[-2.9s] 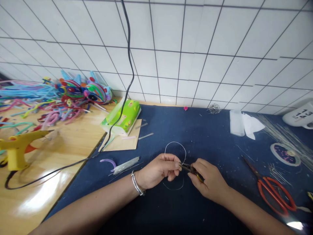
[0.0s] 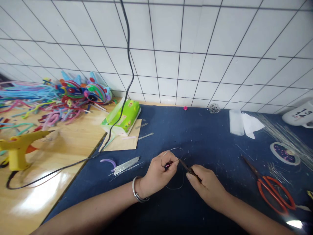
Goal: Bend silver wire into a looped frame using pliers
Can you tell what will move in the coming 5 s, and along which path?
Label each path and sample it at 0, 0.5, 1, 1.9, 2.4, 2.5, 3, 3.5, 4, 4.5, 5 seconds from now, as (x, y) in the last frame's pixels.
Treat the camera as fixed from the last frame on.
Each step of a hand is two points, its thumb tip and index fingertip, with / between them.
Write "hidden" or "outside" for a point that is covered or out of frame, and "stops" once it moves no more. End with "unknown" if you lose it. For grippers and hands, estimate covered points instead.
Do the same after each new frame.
silver wire loop: (172, 155) (174, 156) (175, 155) (178, 148) (178, 148) (178, 148) (177, 148) (178, 147) (178, 148) (176, 149) (176, 150)
left hand: (175, 162)/(177, 167) (178, 162)/(178, 167) (179, 162)/(179, 168) (177, 157)/(179, 162) stops
right hand: (190, 175)/(197, 182) (190, 173)/(196, 180) (191, 174)/(197, 182) (191, 170)/(195, 178) (191, 171)/(194, 176) (191, 171)/(194, 176) (192, 170)/(197, 177) (193, 170)/(197, 177) (193, 172)/(198, 178) (193, 173)/(197, 179) (193, 171)/(196, 176)

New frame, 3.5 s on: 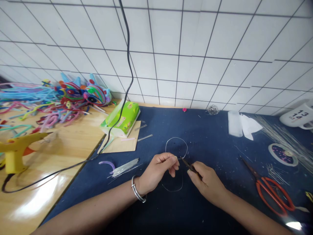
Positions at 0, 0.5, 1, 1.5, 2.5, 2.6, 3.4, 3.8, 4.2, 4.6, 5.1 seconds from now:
left hand: (177, 157)/(179, 165) (177, 158)/(179, 166) (177, 159)/(179, 168) (176, 158)/(178, 167) (169, 150)/(174, 154) (169, 150)/(174, 154) (169, 150)/(174, 153) (170, 150)/(174, 154) (170, 151)/(174, 155) (179, 162)/(181, 165) (179, 165)/(181, 166)

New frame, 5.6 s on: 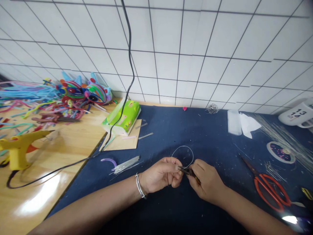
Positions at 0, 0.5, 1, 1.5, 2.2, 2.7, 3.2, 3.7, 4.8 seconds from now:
silver wire loop: (182, 157) (183, 158) (181, 155) (181, 155) (183, 153) (182, 153) (182, 154) (175, 153) (179, 156)
small pliers with yellow-black handles: (191, 172) (191, 172) (191, 171) (191, 171) (193, 169) (191, 170) (192, 170) (192, 167) (194, 162)
left hand: (180, 170)/(181, 170) (180, 169)/(181, 170) (182, 167)/(183, 169) (182, 168)/(182, 170) (179, 160)/(180, 164) (179, 161)/(176, 169) (181, 162)/(177, 170) (169, 145)/(172, 147) (174, 157)/(179, 152)
right hand: (190, 175)/(191, 177) (191, 176)/(193, 179) (192, 176)/(192, 178) (192, 176)/(193, 178) (192, 173)/(193, 176) (192, 173)/(192, 174) (192, 172)/(192, 174) (192, 170)/(196, 174) (198, 165)/(199, 166)

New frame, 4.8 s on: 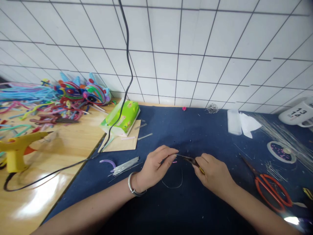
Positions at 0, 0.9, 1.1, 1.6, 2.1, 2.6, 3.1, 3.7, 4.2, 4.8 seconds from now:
silver wire loop: (179, 157) (176, 168) (178, 167) (179, 171) (179, 172) (182, 172) (182, 172) (182, 173) (181, 176) (179, 179)
small pliers with yellow-black handles: (194, 163) (192, 164) (192, 163) (192, 165) (192, 166) stops
left hand: (174, 158)/(178, 153) (175, 154)/(177, 158) (176, 155)/(178, 159) (178, 158)/(180, 164) (179, 160)/(180, 162) (179, 161)/(180, 164) (179, 161)/(180, 165) (180, 162)/(181, 166) stops
right hand: (198, 165)/(199, 167) (192, 166)/(192, 166) (192, 166)/(193, 167) (192, 168)/(193, 168) (191, 168)/(191, 168) (191, 170)/(190, 169) (190, 171)/(190, 172) (191, 170)/(190, 171) (191, 170)/(190, 168) (192, 170)/(192, 171)

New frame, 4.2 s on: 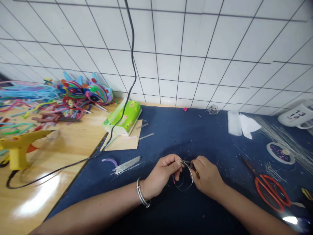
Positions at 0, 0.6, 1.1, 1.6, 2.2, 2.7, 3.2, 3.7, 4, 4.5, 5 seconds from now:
silver wire loop: (183, 175) (181, 178) (182, 179) (181, 180) (181, 180) (181, 180) (181, 181) (181, 181) (182, 180) (183, 171) (184, 172)

